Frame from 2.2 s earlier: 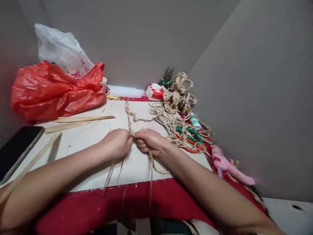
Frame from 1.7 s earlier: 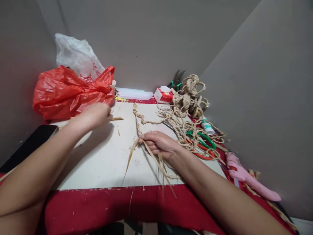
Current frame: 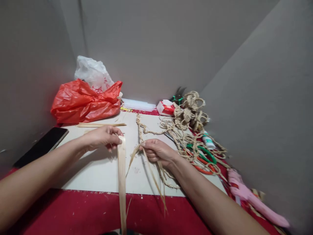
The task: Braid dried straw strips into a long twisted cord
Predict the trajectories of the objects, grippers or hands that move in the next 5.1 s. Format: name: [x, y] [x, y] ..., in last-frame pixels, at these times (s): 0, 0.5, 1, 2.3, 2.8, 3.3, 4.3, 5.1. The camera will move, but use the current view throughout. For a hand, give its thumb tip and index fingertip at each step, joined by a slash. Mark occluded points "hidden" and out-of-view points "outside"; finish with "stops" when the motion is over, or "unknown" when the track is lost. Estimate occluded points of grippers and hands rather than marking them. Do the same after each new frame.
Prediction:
long wide straw strip: [122, 183] [139, 181] [144, 182] [143, 182] [110, 129] [153, 190] [164, 179] [207, 131]
left hand: [125, 142]/[122, 139] [140, 148]/[135, 148] [140, 150]/[138, 151] [143, 148]/[141, 153] unknown
right hand: [141, 145]/[141, 150] [139, 146]/[146, 151] [138, 146]/[148, 151] [141, 146]/[149, 149] [142, 147]/[147, 151] [141, 147]/[149, 152] [144, 148]/[152, 148] [203, 117]/[207, 118]

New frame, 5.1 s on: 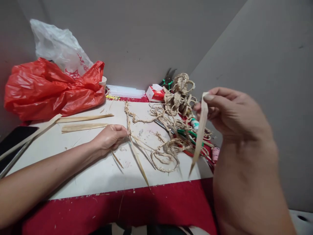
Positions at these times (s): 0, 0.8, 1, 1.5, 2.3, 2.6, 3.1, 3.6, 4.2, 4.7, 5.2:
long wide straw strip: [203, 117] [135, 165] [133, 164] [135, 165] [138, 181] [124, 150] [105, 167] [104, 166] [150, 173] [157, 172] [149, 165]
left hand: [133, 133]/[127, 136] [133, 132]/[131, 140] [133, 134]/[131, 140] [133, 134]/[131, 137] [134, 134]/[131, 140] [135, 136]/[131, 138] [135, 136]/[132, 135] [131, 138]/[130, 142] [134, 164]/[131, 166] [132, 139]/[132, 144] [133, 140]/[131, 148]
right hand: [195, 100]/[199, 101] [133, 137]/[135, 138] [133, 137]/[134, 140] [135, 139]/[139, 144] [129, 144]/[131, 147] [123, 162]/[127, 161] [129, 133]/[133, 143] [128, 134]/[136, 144] [129, 139]/[131, 143] [130, 139]/[133, 144] [131, 142]/[133, 150]

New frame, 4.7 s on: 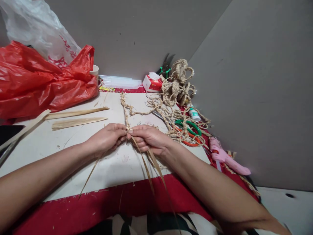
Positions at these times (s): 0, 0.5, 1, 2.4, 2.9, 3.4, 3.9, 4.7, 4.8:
long wide straw strip: [156, 166] [148, 159] [168, 176] [122, 161] hidden hidden hidden hidden hidden
left hand: [129, 134]/[129, 139] [131, 134]/[129, 143] [129, 136]/[126, 144] [129, 136]/[124, 144] [125, 159]/[125, 155] [128, 130]/[127, 138] [130, 138]/[128, 146] stops
right hand: [127, 133]/[131, 139] [128, 137]/[131, 145] [129, 140]/[130, 150] [126, 132]/[136, 140] [124, 138]/[131, 145] [126, 135]/[130, 141] [129, 140]/[130, 147] [128, 153]/[128, 151] [128, 163]/[128, 161]

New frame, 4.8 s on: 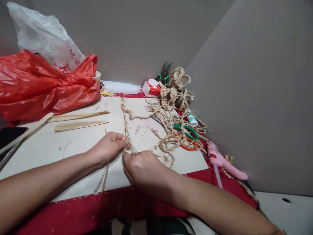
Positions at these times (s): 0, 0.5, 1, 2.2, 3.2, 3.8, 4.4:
left hand: [132, 142]/[128, 149] [134, 141]/[130, 150] [127, 142]/[120, 151] [129, 139]/[124, 148] stops
right hand: [128, 166]/[128, 164] [127, 133]/[129, 146] [125, 139]/[134, 147] [128, 144]/[130, 149] [126, 180]/[135, 188] [171, 134]/[167, 136] [124, 142]/[136, 148]

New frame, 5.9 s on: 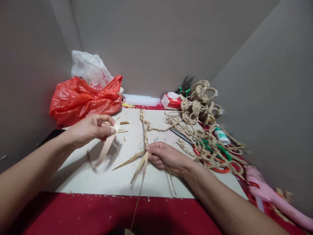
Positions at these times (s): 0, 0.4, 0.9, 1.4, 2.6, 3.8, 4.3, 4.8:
long narrow straw strip: [104, 151] [126, 180] [130, 184] [131, 182] [134, 180] [143, 146] [142, 147] [106, 172]
left hand: [117, 132]/[114, 131] [145, 150]/[140, 151] [146, 151]/[143, 152] [147, 148]/[144, 152] [114, 111]/[111, 110] [150, 138]/[146, 155] [142, 133]/[139, 139] [146, 142]/[145, 143]
right hand: [145, 147]/[154, 157] [146, 148]/[156, 156] [143, 150]/[154, 156] [145, 149]/[151, 155] [142, 151]/[144, 159] [147, 145]/[147, 154] stops

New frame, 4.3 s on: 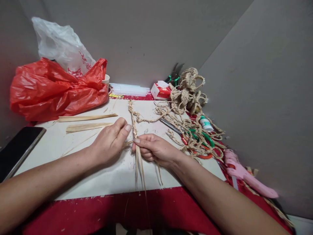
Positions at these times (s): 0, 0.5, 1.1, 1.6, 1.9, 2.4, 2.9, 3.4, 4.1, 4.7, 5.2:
long narrow straw strip: [130, 143] [88, 177] [130, 139] [132, 142] hidden hidden hidden [118, 167] [110, 197] [91, 172] [104, 177]
left hand: [129, 127]/[126, 134] [134, 136]/[133, 138] [133, 137]/[131, 140] [135, 141]/[131, 143] [133, 144]/[132, 140] [132, 144]/[130, 147] [132, 144]/[131, 145] [135, 146]/[133, 145] [135, 158]/[136, 151] [134, 145]/[134, 150] [135, 147]/[129, 154]
right hand: [135, 139]/[134, 150] [135, 138]/[135, 148] [135, 138]/[134, 148] [134, 140]/[135, 149] [134, 139]/[134, 151] [131, 144]/[142, 152] [129, 144]/[138, 153] [128, 142]/[136, 153] [131, 149]/[140, 155] [133, 150]/[137, 154] [134, 150]/[142, 155]

